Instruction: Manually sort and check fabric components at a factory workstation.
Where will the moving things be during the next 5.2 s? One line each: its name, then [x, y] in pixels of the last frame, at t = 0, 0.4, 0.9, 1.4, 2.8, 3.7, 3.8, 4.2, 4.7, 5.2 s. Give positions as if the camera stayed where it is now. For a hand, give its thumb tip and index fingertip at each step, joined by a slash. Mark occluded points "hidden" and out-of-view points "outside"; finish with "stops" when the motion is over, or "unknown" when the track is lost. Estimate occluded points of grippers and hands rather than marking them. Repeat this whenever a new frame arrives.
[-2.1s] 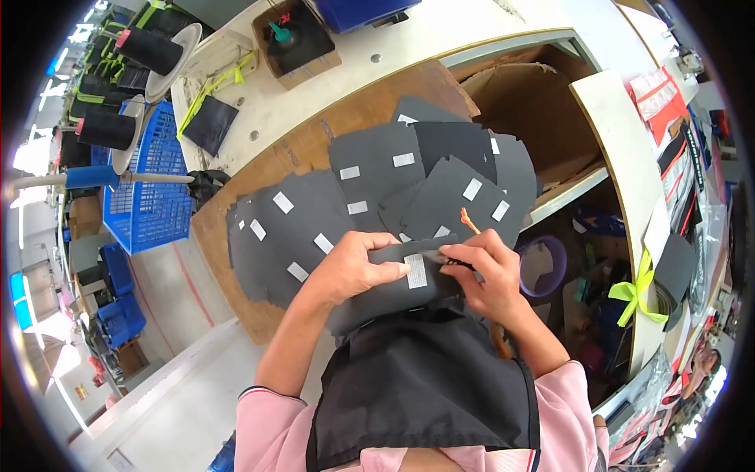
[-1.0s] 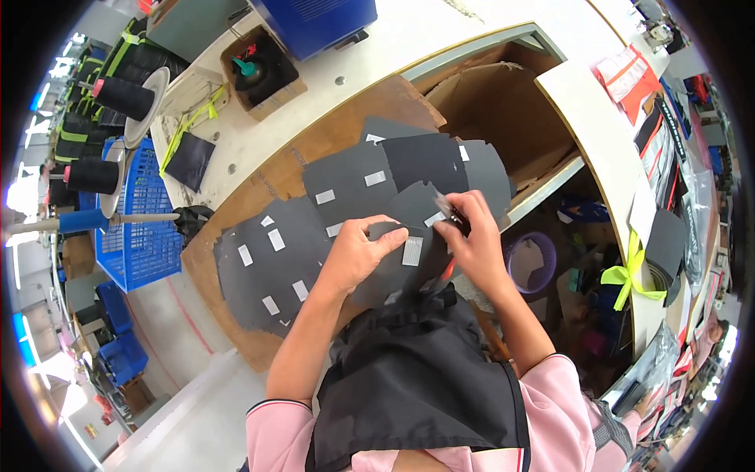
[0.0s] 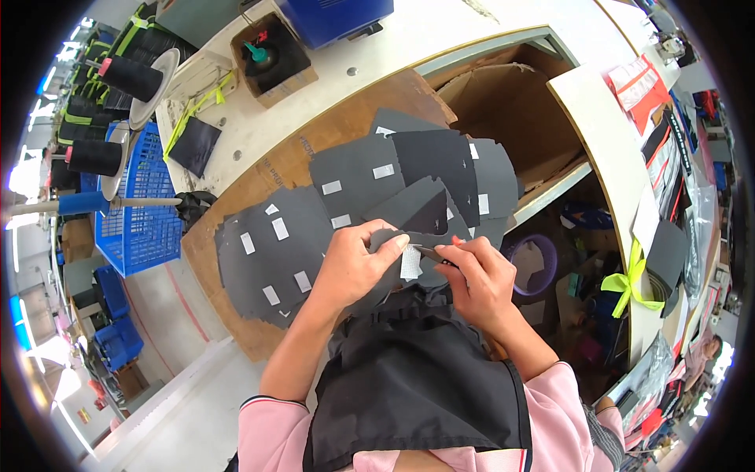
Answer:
thread snips with orange cord: [439, 256] [463, 241] [439, 238] [431, 259] [424, 254] [434, 240] [454, 242] [444, 224] [417, 235] [420, 248]
gray fabric panel with white patches: [389, 271] [383, 276] [407, 277] [379, 293] [359, 298] [358, 283] [358, 263] [365, 234] [389, 285] [366, 273]
left hand: [404, 239]/[400, 245] [391, 251]/[389, 254] [401, 276]/[411, 239] [396, 261]/[397, 260] [374, 253]/[379, 248] [360, 240]/[365, 228] [344, 227]/[348, 212] [308, 225]/[274, 196] [385, 249]/[388, 238] [383, 243]/[377, 210]
right hand: [442, 266]/[444, 250] [445, 254]/[450, 231] [423, 257]/[425, 257] [437, 266]/[436, 246] [420, 253]/[424, 238] [431, 252]/[436, 230] [428, 256]/[428, 234] [415, 229]/[430, 239] [401, 246]/[406, 219] [422, 261]/[424, 239]

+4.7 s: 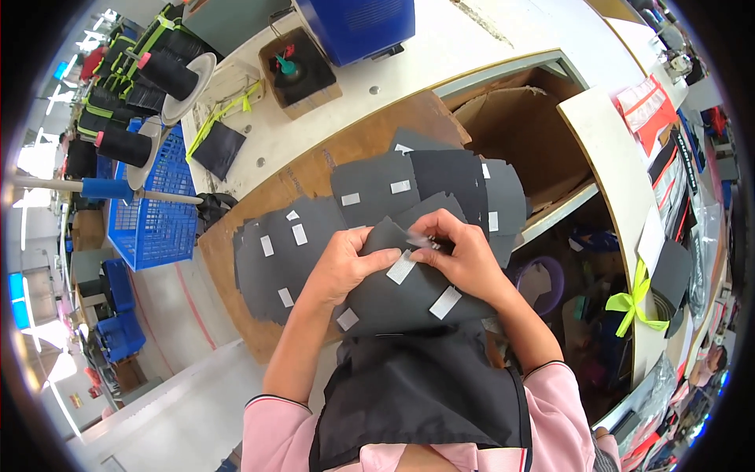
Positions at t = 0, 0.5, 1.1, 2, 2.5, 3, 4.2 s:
thread snips with orange cord: [429, 244] [432, 257] [426, 261] [450, 260] [441, 245] [441, 265] [436, 269]
gray fabric panel with white patches: [401, 289] [381, 277] [376, 283] [399, 279] [387, 294] [383, 303] [377, 302]
left hand: [399, 256]/[402, 247] [397, 250]/[393, 220] [398, 258]/[397, 222] [371, 252]/[372, 219] [400, 263]/[405, 254] [398, 266]/[408, 261] [396, 268]/[404, 261]
right hand: [413, 254]/[419, 229] [433, 269]/[435, 248] [433, 271]/[432, 251] [433, 269]/[435, 259] [417, 259]/[418, 253] [442, 276]/[440, 254] [440, 277]/[441, 260]

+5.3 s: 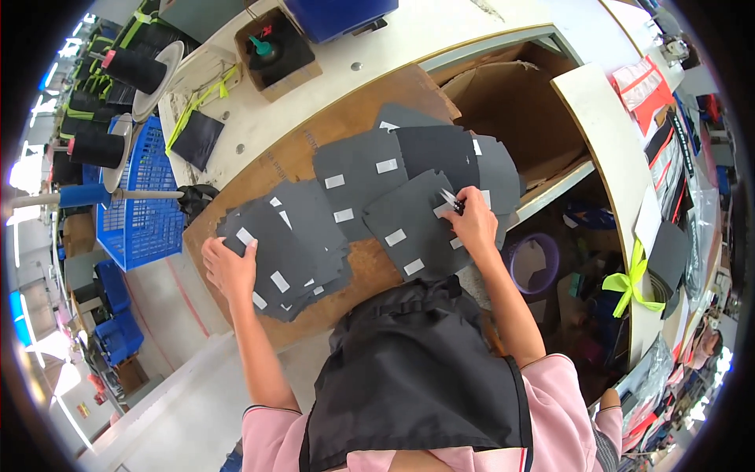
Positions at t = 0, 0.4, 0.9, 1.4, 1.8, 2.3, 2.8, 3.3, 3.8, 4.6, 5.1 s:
thread snips with orange cord: [454, 202] [458, 213] [442, 246] [452, 249] [455, 227] [446, 219] [443, 245] [447, 247] [447, 246] [448, 225] [444, 246]
gray fabric panel with white patches: [419, 227] [414, 220] [389, 251] [388, 254] [386, 261] [405, 263] [387, 275] [381, 282] [379, 283] [399, 231] [380, 267]
left hand: [247, 247]/[220, 238] [418, 232]/[403, 176] [404, 222]/[405, 222] [401, 231]/[402, 231] [395, 236]/[398, 233] [397, 257]/[412, 225] [397, 239]/[404, 229] [400, 245]/[408, 237] [399, 243]/[406, 233] [399, 238]/[370, 183] [393, 233]/[400, 224]
right hand: [449, 212]/[461, 194] [438, 227]/[444, 223] [442, 252]/[445, 231] [444, 251]/[445, 234] [441, 239]/[442, 216] [429, 235]/[427, 233] [445, 250]/[447, 228] [448, 254]/[450, 233] [444, 248]/[445, 229] [427, 241]/[424, 236] [444, 255]/[449, 232]

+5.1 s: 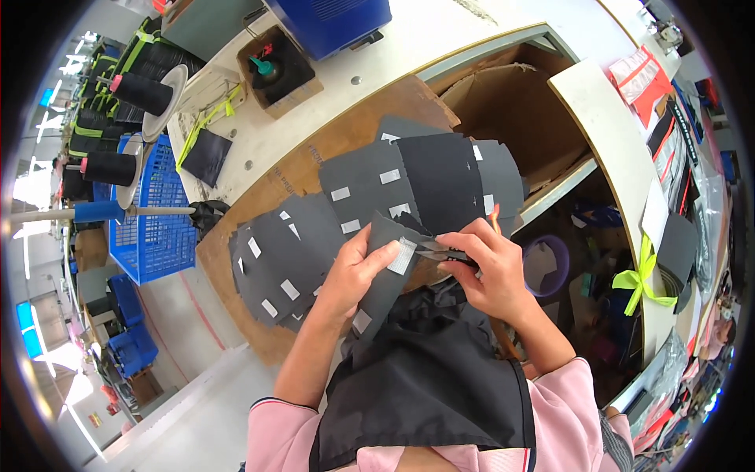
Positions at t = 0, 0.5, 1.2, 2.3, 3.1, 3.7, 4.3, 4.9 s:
thread snips with orange cord: [446, 253] [436, 256] [433, 263] [439, 267] [454, 255] [441, 231] [425, 267] [433, 268]
gray fabric panel with white patches: [383, 275] [381, 280] [386, 281] [385, 285] [388, 281] [403, 281] [399, 277] [395, 281]
left hand: [396, 242]/[403, 233] [398, 254]/[404, 243] [402, 263]/[405, 260] [404, 260]/[409, 257] [390, 254]/[397, 246] [395, 248]/[396, 250] [392, 249]/[395, 251] [385, 249]/[387, 249]
right hand: [447, 262]/[450, 239] [446, 267]/[437, 245] [448, 275]/[439, 252] [444, 277]/[444, 255] [440, 274]/[434, 257] [429, 241]/[435, 218] [426, 275]/[428, 255] [427, 272]/[429, 256]

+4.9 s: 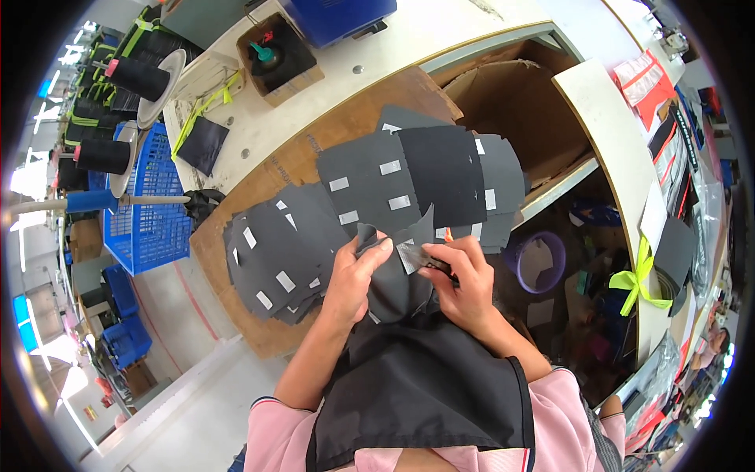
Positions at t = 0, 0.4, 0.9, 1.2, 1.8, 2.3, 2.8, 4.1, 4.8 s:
thread snips with orange cord: [433, 262] [457, 216] [419, 205] [454, 217] [432, 238] [431, 243] [438, 250] [439, 222] [447, 247]
gray fabric panel with white patches: [395, 274] [293, 247] [282, 244] stops
gray fabric panel with white patches: [368, 184] [368, 184] [373, 208] [398, 261] [388, 256] [389, 259] [388, 260] [418, 280] [411, 276]
left hand: [385, 241]/[386, 241] [256, 227]/[248, 224] [360, 195]/[321, 141] [411, 253]/[417, 229] [391, 227]/[397, 225] [388, 233]/[395, 229] [385, 235]/[392, 230] [399, 240]/[403, 230] [395, 239]/[400, 239]
right hand: [427, 265]/[430, 249] [442, 223]/[453, 205] [408, 220]/[408, 208] [439, 235]/[434, 220] [429, 245]/[435, 226] [429, 251]/[435, 231] [430, 253]/[436, 234] [423, 232]/[429, 234] [442, 250]/[445, 236]

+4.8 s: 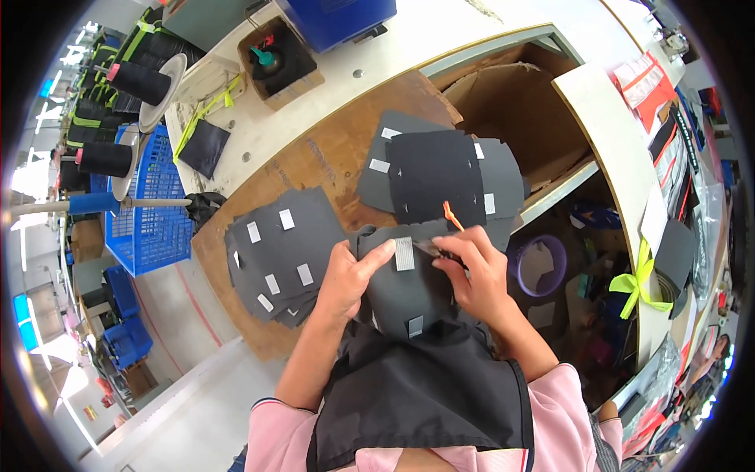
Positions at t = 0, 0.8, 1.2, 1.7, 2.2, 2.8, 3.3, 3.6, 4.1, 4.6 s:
thread snips with orange cord: [444, 251] [443, 238] [471, 238] [430, 254] [448, 211] [423, 207] [450, 229] [409, 255] [405, 256] [407, 262]
gray fabric panel with white patches: [407, 281] [415, 249] [405, 271] [396, 273] [390, 257] [367, 248] [371, 279] [366, 286] [358, 298] [351, 310]
left hand: [392, 243]/[397, 244] [403, 248]/[369, 188] [397, 248]/[399, 247] [396, 249]/[400, 245] [378, 244]/[381, 239] [344, 235]/[329, 198] [389, 256]/[387, 239] [394, 264]/[388, 247] [389, 274]/[383, 258] [392, 293]/[389, 275]
right hand: [439, 254]/[441, 240] [425, 256]/[430, 250] [459, 245]/[470, 218] [431, 263]/[437, 247] [440, 229]/[430, 219] [403, 218]/[404, 219] [429, 229]/[438, 206] [411, 260]/[409, 241] [414, 261]/[409, 245] [430, 268]/[417, 256]

